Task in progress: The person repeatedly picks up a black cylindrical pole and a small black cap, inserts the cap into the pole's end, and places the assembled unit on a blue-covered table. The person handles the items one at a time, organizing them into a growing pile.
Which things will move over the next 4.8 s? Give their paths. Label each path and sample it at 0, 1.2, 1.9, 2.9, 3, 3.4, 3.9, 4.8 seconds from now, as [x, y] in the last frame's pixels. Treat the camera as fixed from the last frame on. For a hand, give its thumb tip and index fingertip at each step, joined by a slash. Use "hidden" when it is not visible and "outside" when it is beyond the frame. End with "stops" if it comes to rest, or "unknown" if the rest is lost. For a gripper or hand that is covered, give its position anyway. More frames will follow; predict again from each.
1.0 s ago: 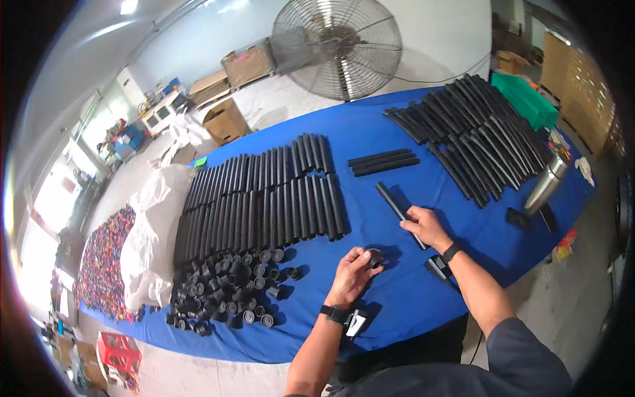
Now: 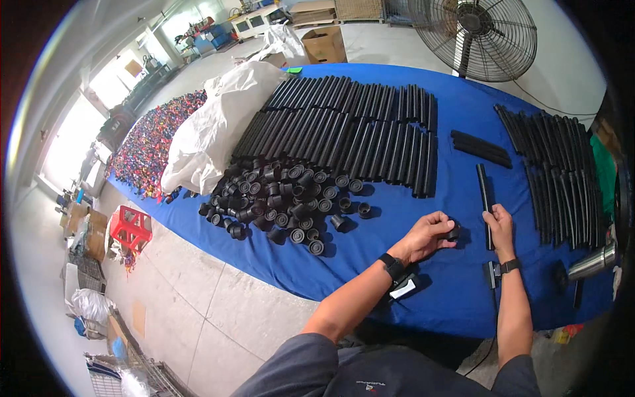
black cylindrical pole: [485, 205] [485, 206] [482, 209] [484, 220] [485, 219] [518, 223] [491, 222] [504, 241]
small black cap: [451, 230] [451, 233] [462, 183] [463, 199] [463, 199] [467, 204] [472, 209] [474, 191]
left hand: [451, 222]/[448, 223] [450, 220]/[448, 223] [455, 172]/[461, 172] [467, 209]/[487, 205] [469, 207]/[488, 205] [482, 205]/[493, 194] [482, 218]/[497, 208] [466, 177]/[482, 176]
right hand: [485, 213]/[489, 216] [485, 211]/[488, 215] [481, 219]/[485, 221] [479, 242]/[486, 229] [479, 239]/[487, 225] [529, 215]/[522, 213] [509, 229]/[498, 221] [513, 235]/[503, 231]

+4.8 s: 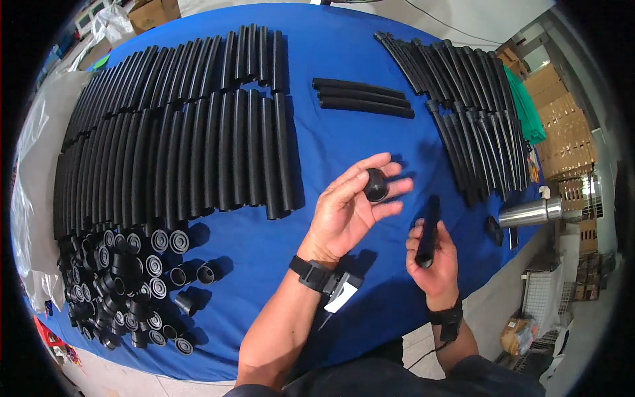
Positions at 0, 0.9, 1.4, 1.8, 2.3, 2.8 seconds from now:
black cylindrical pole: [429, 233] [418, 239] [418, 225] [440, 217] [414, 240] [426, 237]
small black cap: [375, 186] [369, 190] [370, 195] [379, 215] [388, 249] [367, 197]
left hand: [359, 166]/[385, 154] [354, 161]/[384, 182] [357, 163]/[384, 185] [381, 184]/[405, 182] [398, 228]/[425, 215] [342, 161]/[381, 185]
right hand: [440, 221]/[425, 220] [430, 231]/[417, 229] [437, 220]/[426, 220] [432, 242]/[423, 230] [415, 253]/[421, 232] [434, 252]/[421, 243]

